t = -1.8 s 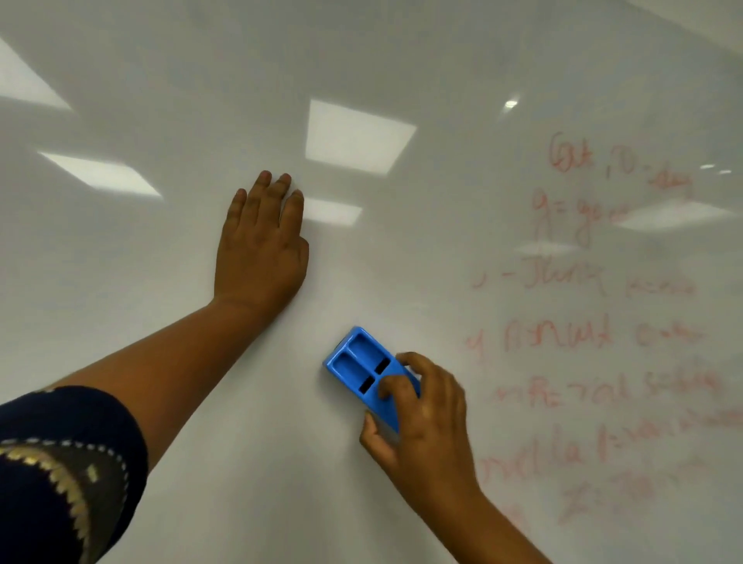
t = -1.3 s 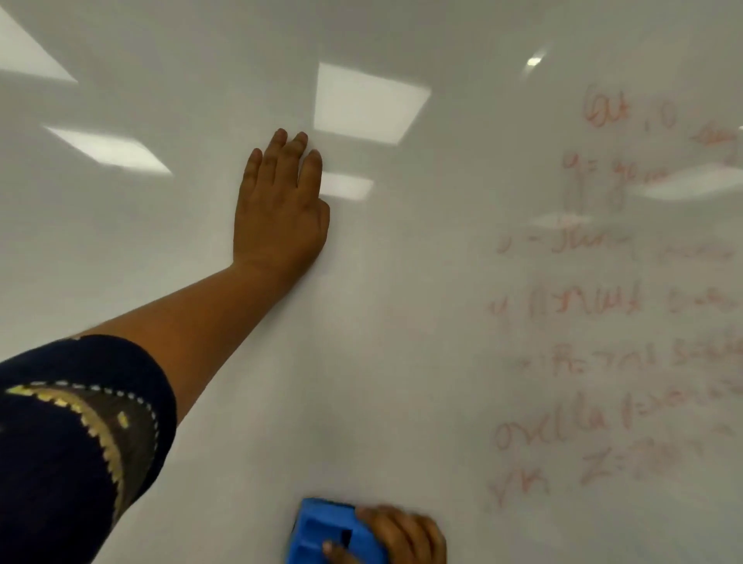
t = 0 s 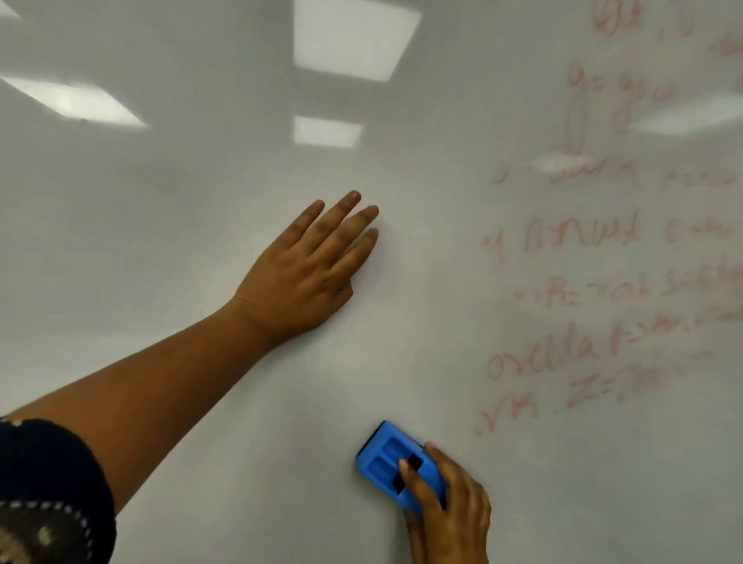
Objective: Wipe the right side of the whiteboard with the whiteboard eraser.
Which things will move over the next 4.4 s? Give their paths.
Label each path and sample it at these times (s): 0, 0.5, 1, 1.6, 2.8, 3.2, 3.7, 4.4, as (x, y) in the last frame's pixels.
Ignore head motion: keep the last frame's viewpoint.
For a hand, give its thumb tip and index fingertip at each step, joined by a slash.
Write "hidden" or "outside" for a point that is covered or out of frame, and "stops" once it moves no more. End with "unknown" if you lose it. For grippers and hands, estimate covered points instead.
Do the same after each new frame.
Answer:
blue whiteboard eraser: (405, 472) (466, 463) (500, 457) (499, 433) (500, 333) (457, 265) (493, 160) (446, 183)
left hand: (347, 261)/(371, 219) (359, 278)/(382, 232) (357, 279)/(381, 235) (356, 278)/(380, 234) (352, 278)/(375, 236) stops
right hand: (408, 494)/(400, 453) (448, 493)/(467, 441) (477, 474)/(509, 436) (484, 462)/(503, 410) (501, 363)/(496, 312) (466, 299)/(448, 237) (489, 189)/(491, 128) (438, 214)/(438, 140)

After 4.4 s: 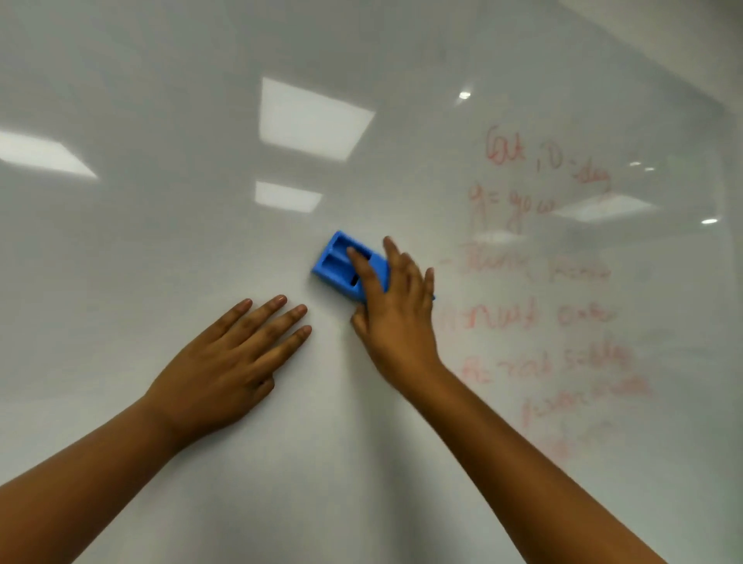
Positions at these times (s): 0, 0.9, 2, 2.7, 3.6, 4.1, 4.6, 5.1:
blue whiteboard eraser: (367, 274) (415, 253) (400, 378) (419, 177) (504, 134) (483, 115) (563, 154) (604, 188)
left hand: (270, 364)/(300, 320) (271, 357)/(298, 318) (275, 358)/(293, 321) (413, 255)/(400, 235) (425, 224)/(412, 196) (423, 228)/(413, 198) (418, 227)/(413, 196) (424, 228)/(412, 198)
right hand: (361, 300)/(359, 240) (411, 283)/(426, 250) (428, 422)/(411, 377) (422, 213)/(427, 161) (501, 167)/(516, 129) (476, 149)/(491, 112) (556, 181)/(571, 167) (590, 205)/(608, 199)

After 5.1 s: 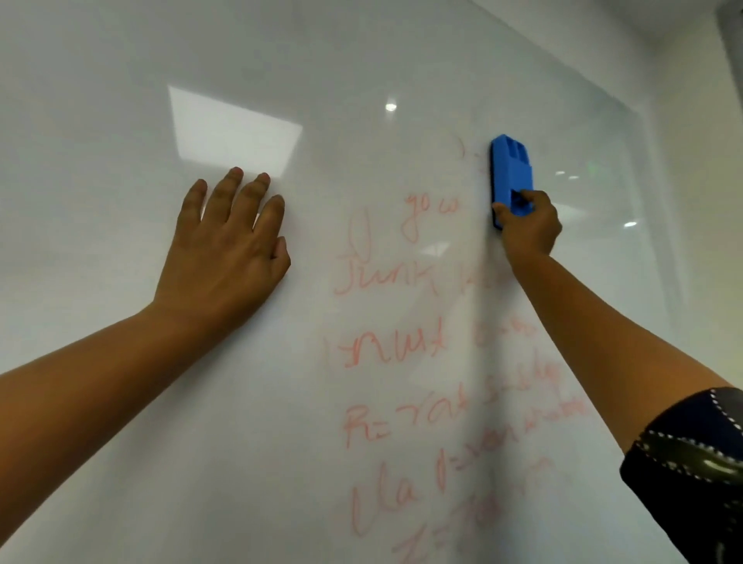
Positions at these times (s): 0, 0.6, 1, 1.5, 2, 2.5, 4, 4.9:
blue whiteboard eraser: (512, 183) (485, 193) (481, 163) (500, 172) (458, 147) (541, 212) (527, 221) (310, 192)
left hand: (274, 235)/(262, 197) (274, 238)/(265, 200) (271, 237)/(264, 198) (270, 237)/(264, 201) (266, 236)/(263, 198) (268, 239)/(264, 201) (259, 234)/(262, 189) (266, 235)/(260, 204)
right hand: (499, 203)/(518, 195) (481, 226)/(497, 209) (471, 193)/(489, 177) (491, 198)/(511, 181) (451, 176)/(467, 154) (528, 236)/(549, 221) (511, 241)/(531, 227) (297, 239)/(327, 196)

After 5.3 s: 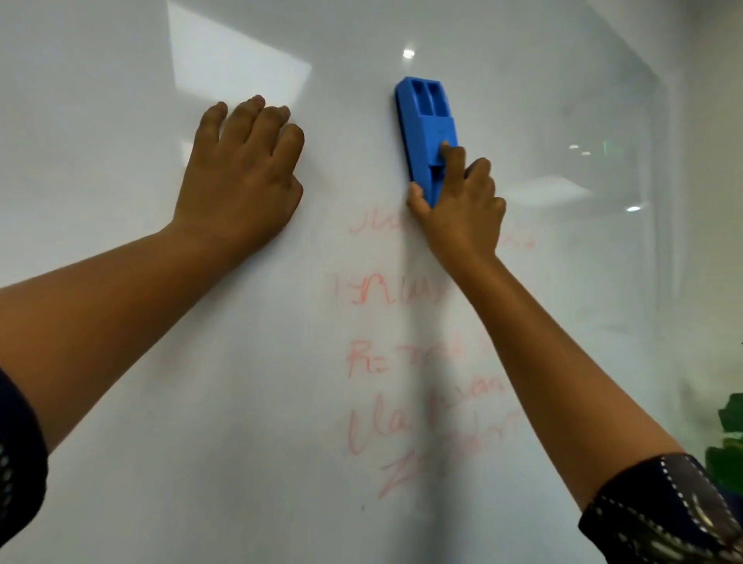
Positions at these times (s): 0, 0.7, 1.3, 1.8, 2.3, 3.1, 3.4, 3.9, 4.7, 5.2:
blue whiteboard eraser: (428, 141) (382, 192) (550, 254) (426, 191) (392, 207) (426, 215) (336, 282) (493, 264) (460, 280) (392, 351)
left hand: (274, 159)/(276, 132) (271, 160)/(274, 130) (294, 163)/(280, 131) (276, 164)/(280, 122) (282, 171)/(285, 126) (288, 173)/(293, 116) (286, 171)/(292, 115) (296, 174)/(293, 122) (308, 186)/(300, 130) (293, 184)/(297, 137)
right hand: (418, 183)/(450, 148) (390, 234)/(397, 177) (537, 262)/(562, 238) (411, 211)/(445, 175) (377, 233)/(409, 182) (405, 223)/(443, 197) (308, 310)/(349, 265) (477, 271)/(505, 249) (445, 299)/(473, 267) (371, 394)/(401, 342)

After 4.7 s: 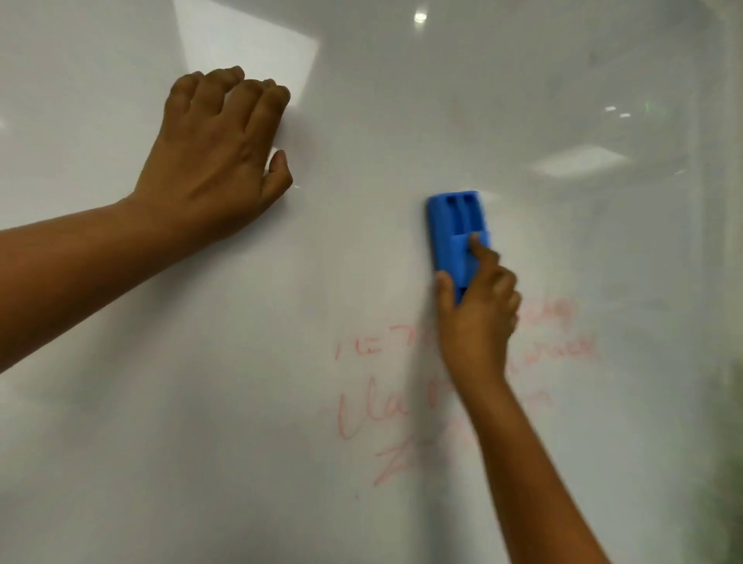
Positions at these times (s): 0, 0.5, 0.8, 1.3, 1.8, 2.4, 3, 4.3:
blue whiteboard eraser: (461, 250) (383, 329) (526, 280) (607, 294) (399, 313) (428, 359) (610, 321) (512, 389)
left hand: (277, 148)/(267, 85) (263, 147)/(264, 94) (260, 148)/(262, 99) (261, 150)/(263, 101) (263, 148)/(263, 101) (268, 152)/(265, 104) (272, 151)/(268, 99) (265, 146)/(266, 95)
right hand: (444, 272)/(476, 235) (361, 376)/(391, 319) (512, 301)/(543, 267) (588, 300)/(621, 283) (382, 352)/(411, 301) (412, 400)/(432, 349) (593, 335)/(626, 315) (493, 420)/(530, 389)

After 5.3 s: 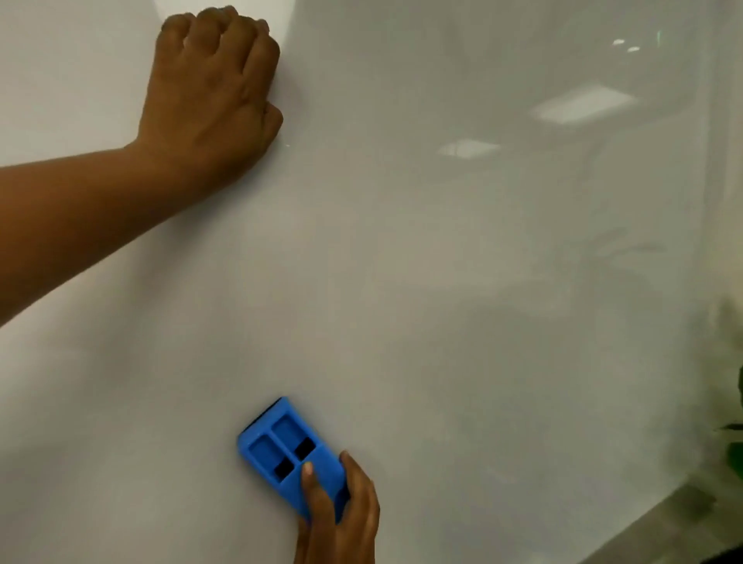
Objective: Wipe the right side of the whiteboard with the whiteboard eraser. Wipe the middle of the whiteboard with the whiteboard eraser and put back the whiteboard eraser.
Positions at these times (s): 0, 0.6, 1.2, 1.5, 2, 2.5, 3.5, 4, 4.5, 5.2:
blue whiteboard eraser: (296, 462) (481, 346) (350, 224) (397, 102) (160, 232) outside (4, 12) outside outside outside
left hand: (260, 84)/(253, 26) (253, 87)/(250, 38) (195, 107)/(211, 69) (69, 210)/(119, 184) (146, 251)/(164, 182) outside (20, 60)/outside outside outside outside
right hand: (299, 472)/(297, 455) (458, 375)/(491, 336) (370, 275)/(359, 211) (394, 151)/(416, 82) (229, 255)/(252, 187) (300, 229)/(311, 177) (282, 235)/(312, 174) (282, 235)/(315, 175) (284, 234)/(313, 174) (283, 229)/(314, 176)

